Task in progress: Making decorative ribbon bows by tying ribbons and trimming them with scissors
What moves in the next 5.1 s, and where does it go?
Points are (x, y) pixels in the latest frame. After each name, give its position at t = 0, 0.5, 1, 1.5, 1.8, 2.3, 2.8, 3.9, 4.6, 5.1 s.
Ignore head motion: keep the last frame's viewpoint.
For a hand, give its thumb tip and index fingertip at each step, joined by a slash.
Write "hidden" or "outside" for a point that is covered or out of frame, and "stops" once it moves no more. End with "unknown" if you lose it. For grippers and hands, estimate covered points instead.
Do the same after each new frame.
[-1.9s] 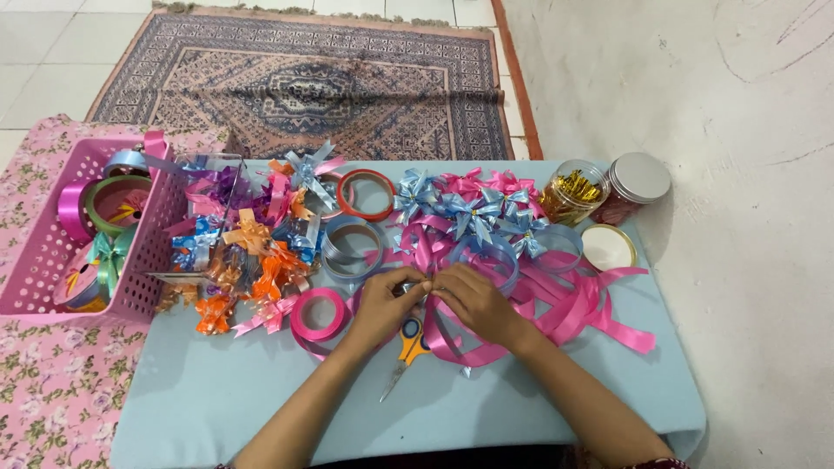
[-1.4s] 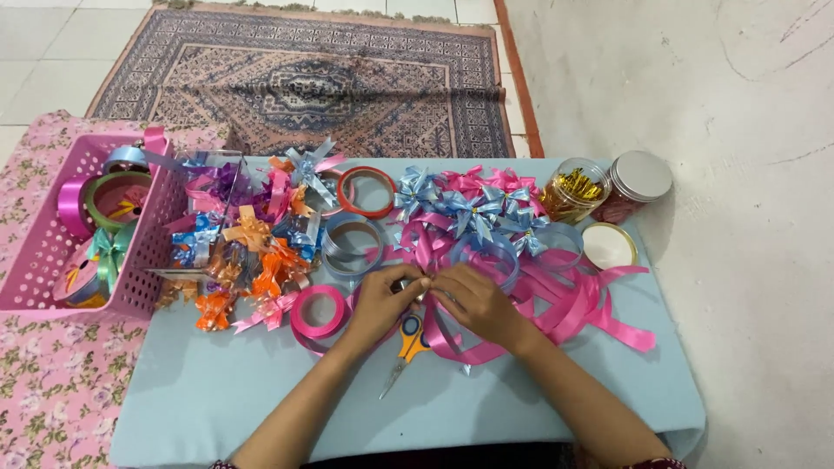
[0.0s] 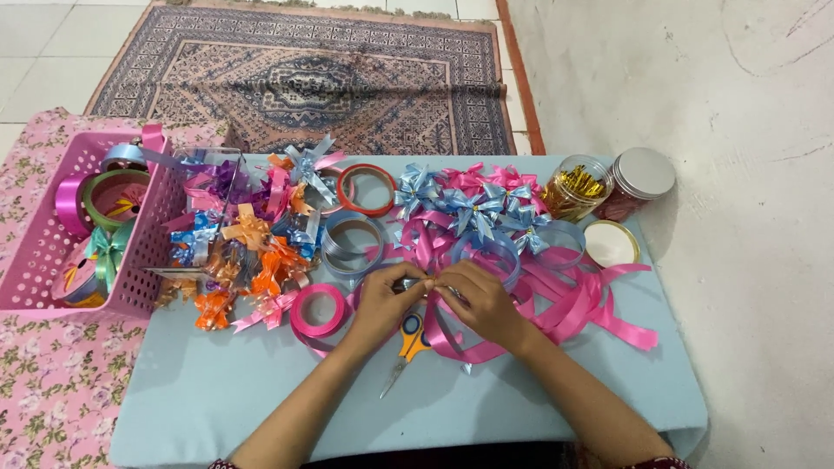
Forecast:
light blue ribbon bow with gold twist tie: (425, 284) (432, 286) (428, 291) (423, 294) (422, 290) (424, 292) (427, 274) (435, 287) (436, 287) (445, 298)
left hand: (432, 286)/(430, 283) (434, 291)/(435, 289) (432, 296)/(434, 292) (429, 293)/(431, 289) (428, 289)/(429, 287) (421, 284)/(424, 281) (414, 273)/(414, 271) (425, 282)/(424, 276) (433, 286)/(430, 283) (441, 294)/(442, 291)

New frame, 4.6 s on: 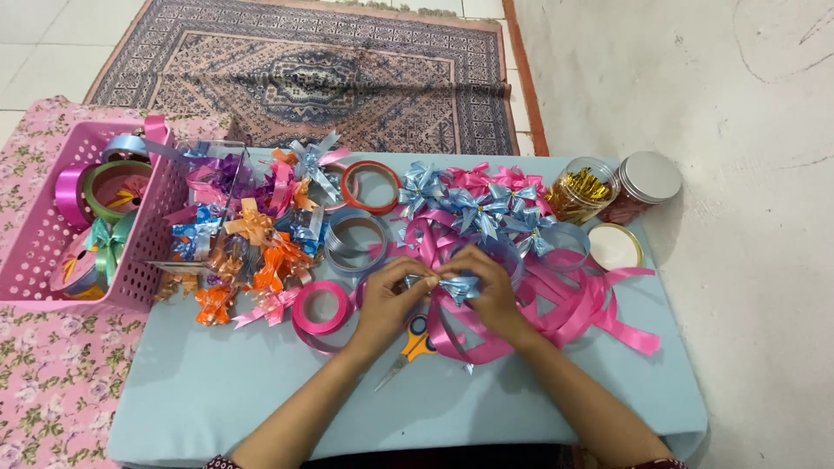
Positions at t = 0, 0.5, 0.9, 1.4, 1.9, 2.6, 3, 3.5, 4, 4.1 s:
left hand: (438, 283)/(436, 280) (447, 291)/(448, 288) (447, 293)/(450, 292) (446, 295)/(446, 292) (433, 293)/(433, 286) (430, 280)/(429, 278) (429, 282)/(426, 282) (423, 283)/(422, 284) (434, 282)/(430, 266) (434, 283)/(431, 268)
right hand: (441, 279)/(438, 275) (450, 280)/(452, 283) (450, 285)/(448, 282) (444, 286)/(446, 286) (440, 286)/(441, 286) (431, 287)/(433, 274) (435, 282)/(432, 284) (437, 287)/(436, 295) (437, 281)/(438, 276) (438, 278)/(440, 273)

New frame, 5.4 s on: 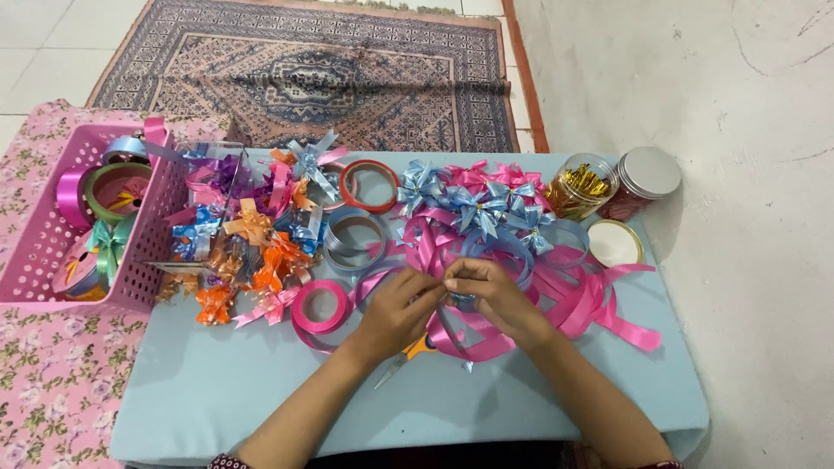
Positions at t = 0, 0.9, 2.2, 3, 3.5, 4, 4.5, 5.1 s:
light blue ribbon bow with gold twist tie: (450, 293) (435, 269) (429, 266) (423, 281) (426, 286) stops
left hand: (439, 291)/(449, 289) (428, 269)/(424, 270) (420, 266)/(416, 272) (430, 282)/(429, 281) (437, 283)/(437, 284) (438, 283)/(436, 285) (436, 278)/(434, 281) (431, 282)/(434, 279)
right hand: (444, 283)/(445, 282) (460, 275)/(440, 243) (425, 287)/(443, 249) (433, 282)/(429, 285) (442, 276)/(438, 280) stops

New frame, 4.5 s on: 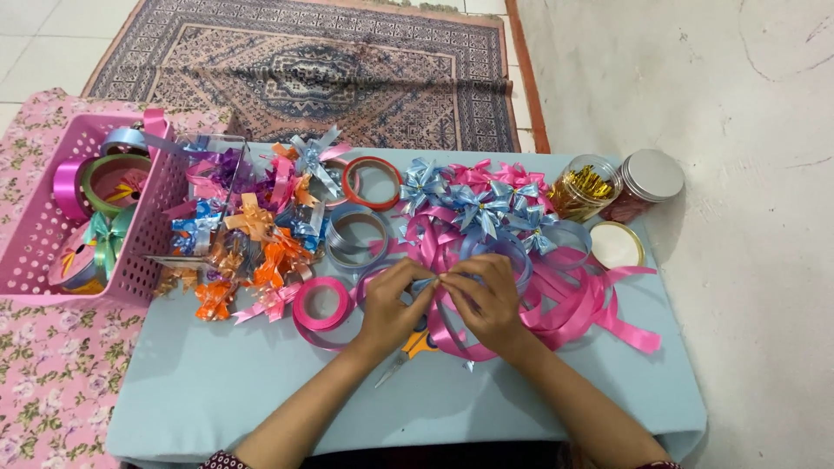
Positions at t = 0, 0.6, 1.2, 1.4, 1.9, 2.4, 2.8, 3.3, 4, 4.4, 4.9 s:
left hand: (441, 279)/(439, 281) (436, 282)/(438, 279) (432, 283)/(436, 278) (436, 289)/(437, 280) (451, 293)/(439, 263) (426, 269)/(424, 269) (437, 278)/(429, 267) (427, 274)/(422, 277) (425, 275)/(417, 277) (433, 302)/(424, 304) (430, 285)/(426, 280)
right hand: (443, 277)/(441, 275) (442, 281)/(440, 277) (443, 282)/(442, 280) (444, 285)/(446, 284) (448, 279)/(446, 277) (437, 286)/(438, 276) (432, 294)/(439, 295) (441, 287)/(446, 294) (440, 294)/(437, 300) (447, 305)/(464, 315) (449, 289)/(454, 298)

